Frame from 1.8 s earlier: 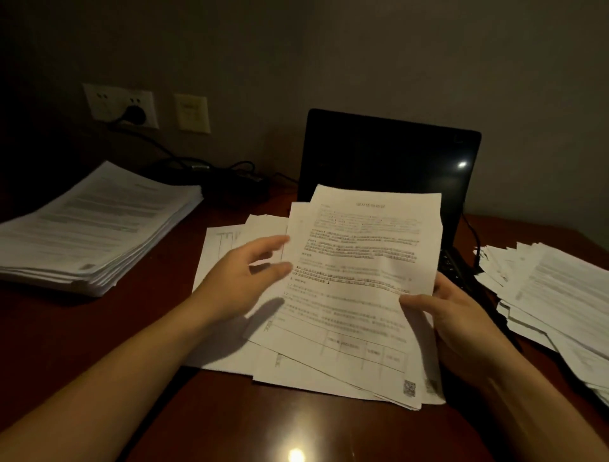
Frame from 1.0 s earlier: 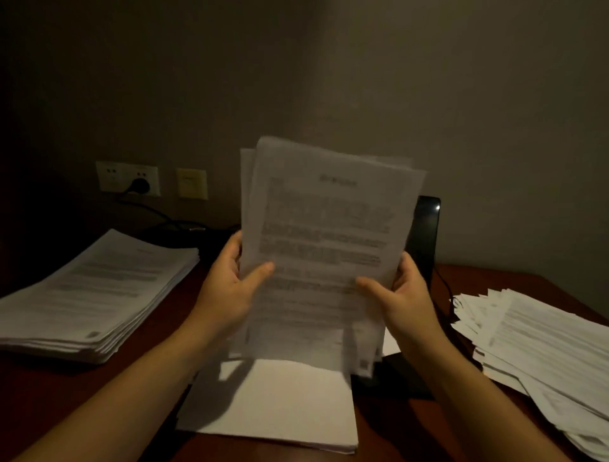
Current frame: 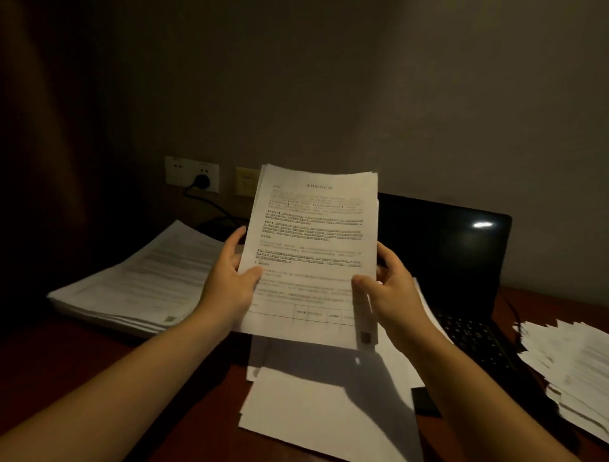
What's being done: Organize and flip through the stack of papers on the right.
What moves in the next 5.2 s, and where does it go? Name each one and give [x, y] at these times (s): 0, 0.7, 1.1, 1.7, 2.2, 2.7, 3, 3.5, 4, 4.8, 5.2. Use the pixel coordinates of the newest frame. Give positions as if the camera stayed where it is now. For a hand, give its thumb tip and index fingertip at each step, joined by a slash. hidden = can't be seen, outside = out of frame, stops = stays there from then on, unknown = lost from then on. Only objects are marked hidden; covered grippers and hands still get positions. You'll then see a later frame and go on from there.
printed paper bundle: [312, 255] [184, 274] [185, 284] [159, 266] stops
bundle of white sheets: [338, 386] [338, 386] [338, 386] [338, 386] [350, 350] [356, 359] [365, 366] [368, 369] [361, 358] stops
left hand: [259, 264]/[242, 225] [125, 258]/[128, 228] [123, 264]/[133, 257] [235, 260]/[241, 246] [366, 458]/[381, 374] [393, 449]/[391, 385] [360, 377]/[381, 330] [358, 380]/[376, 325] [360, 384]/[378, 367] [374, 442]/[389, 379] [348, 374]/[382, 345]
right hand: [350, 274]/[364, 240] [210, 286]/[210, 277] [198, 283]/[207, 274] [280, 305]/[283, 297] [409, 360]/[405, 353] [402, 414]/[407, 348] [410, 403]/[415, 348] [425, 386]/[427, 347] [400, 416]/[409, 350] [391, 397]/[406, 345] [401, 409]/[411, 345]

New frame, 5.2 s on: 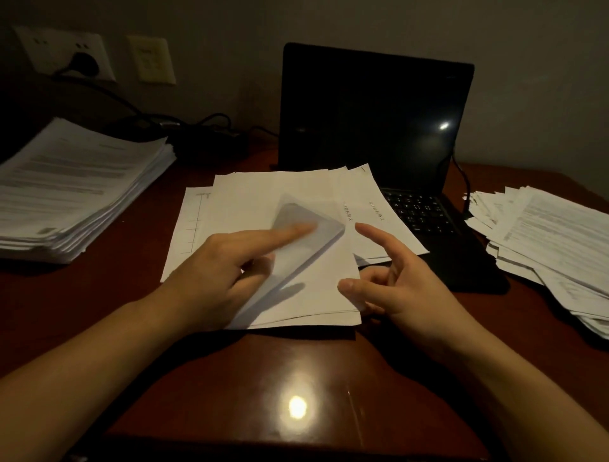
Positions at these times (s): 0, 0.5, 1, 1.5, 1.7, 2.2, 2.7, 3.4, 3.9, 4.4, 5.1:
bundle of white sheets: [284, 233] [279, 236] [279, 236] [277, 239] [277, 236] [289, 223] [336, 242] [369, 257] [357, 258] [364, 262] [347, 270]
printed document with QR code: [188, 227] [188, 227] [188, 227] [188, 227] [188, 227] [188, 227] [188, 227] [228, 279] [219, 262] [225, 186] hidden
left hand: [276, 258]/[312, 218] [296, 314]/[314, 266] [302, 318]/[314, 275] [270, 250]/[299, 211] [294, 313]/[307, 271] [291, 276]/[305, 219] [304, 302]/[324, 238] [253, 221]/[213, 194] [226, 192]/[211, 209] [165, 136]/[172, 145] [287, 217]/[278, 242]
right hand: [340, 284]/[354, 220] [328, 274]/[351, 219] [331, 282]/[347, 222] [335, 281]/[350, 222] [329, 277]/[345, 222] [357, 251]/[367, 208] [363, 271]/[355, 244] [416, 261]/[409, 253] [406, 263]/[402, 254] [417, 268]/[409, 266] [404, 239]/[394, 235]

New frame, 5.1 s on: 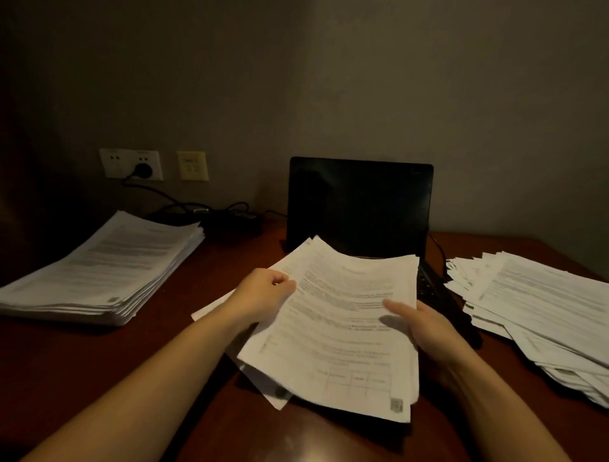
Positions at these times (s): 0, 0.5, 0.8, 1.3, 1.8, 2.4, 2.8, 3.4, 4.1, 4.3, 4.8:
bundle of white sheets: [343, 329] [349, 325] [346, 317] [338, 276] [334, 262] [321, 228] [317, 213] [329, 222] [313, 239] [293, 240] [184, 244]
printed document with QR code: [262, 381] [252, 328] [247, 302] [214, 266] [193, 238] [174, 131] hidden hidden hidden hidden hidden
left hand: [293, 285]/[286, 305] [277, 288]/[270, 290] [263, 267]/[273, 279] [241, 241]/[256, 233] [213, 225]/[235, 211] [240, 190]/[267, 184] [267, 209]/[255, 190] [293, 249]/[294, 232] [269, 245]/[256, 216] [245, 242]/[228, 206] [137, 232]/[134, 207]
right hand: [384, 301]/[378, 298] [391, 316]/[383, 297] [387, 305]/[378, 297] [381, 268]/[376, 260] [377, 250]/[371, 242] [369, 219]/[361, 212] [373, 200]/[375, 177] [356, 230]/[369, 205] [331, 242]/[345, 218] [323, 228]/[331, 214] [225, 233]/[221, 219]

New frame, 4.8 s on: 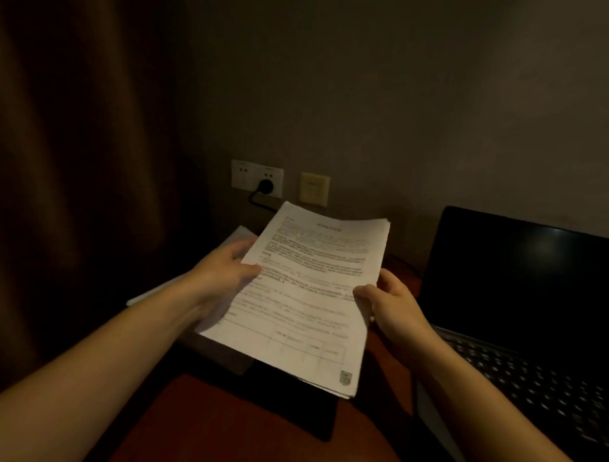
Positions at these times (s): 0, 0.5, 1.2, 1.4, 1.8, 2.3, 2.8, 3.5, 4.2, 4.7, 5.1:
bundle of white sheets: [306, 291] [235, 291] [248, 282] stops
sheaf of printed forms: outside outside outside outside outside outside outside outside outside outside [492, 409]
left hand: [267, 271]/[265, 239] [203, 266]/[199, 235] [212, 275]/[210, 255] [246, 281]/[248, 260] [381, 328]/[379, 305] outside outside outside outside [549, 386]/[525, 316] [493, 450]/[492, 400]
right hand: [358, 291]/[354, 271] [279, 293]/[295, 264] [283, 294]/[304, 284] [317, 301]/[338, 296] [466, 353]/[481, 347] outside outside outside outside outside [589, 428]/[597, 392]

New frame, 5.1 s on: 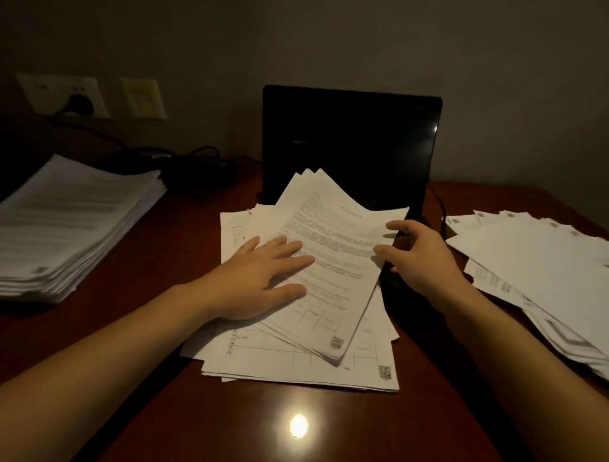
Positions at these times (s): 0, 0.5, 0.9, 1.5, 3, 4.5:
sheaf of printed forms: [319, 257] [320, 247] [320, 246] [319, 247] [327, 252] [350, 271]
left hand: [304, 282]/[313, 250] [309, 280]/[317, 260] [302, 270]/[318, 234] [297, 261]/[312, 244] [316, 294]/[327, 274] [293, 250]/[275, 200]
right hand: [375, 246]/[386, 221] [346, 304]/[344, 244] [354, 291]/[362, 233] [354, 278]/[365, 220] [358, 283]/[383, 232] [378, 280]/[370, 258]

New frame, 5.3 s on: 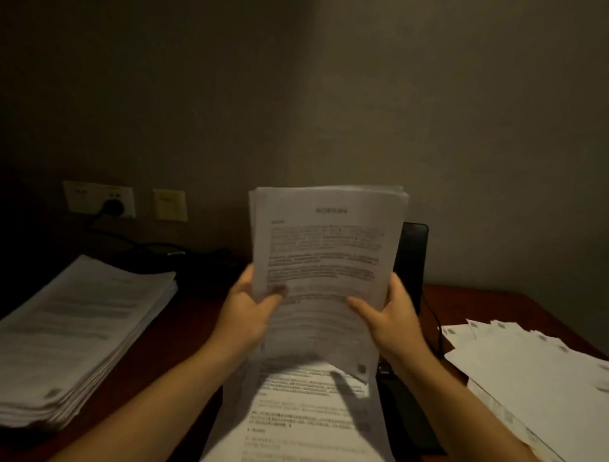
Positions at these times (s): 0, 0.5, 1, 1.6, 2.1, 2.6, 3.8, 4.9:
sheaf of printed forms: [324, 278] [323, 281] [234, 273] [98, 323] [93, 336] [62, 320] stops
left hand: [285, 288]/[282, 262] [279, 300]/[269, 266] [171, 286]/[152, 242] [12, 324]/[18, 283] [15, 333]/[26, 309] [132, 349]/[135, 308] outside/[333, 445] outside
right hand: [348, 296]/[362, 270] [353, 303]/[359, 290] [255, 272]/[276, 235] [123, 324]/[122, 326] [93, 334]/[121, 328] [174, 349]/[195, 329] outside/[376, 404] outside/[385, 397]

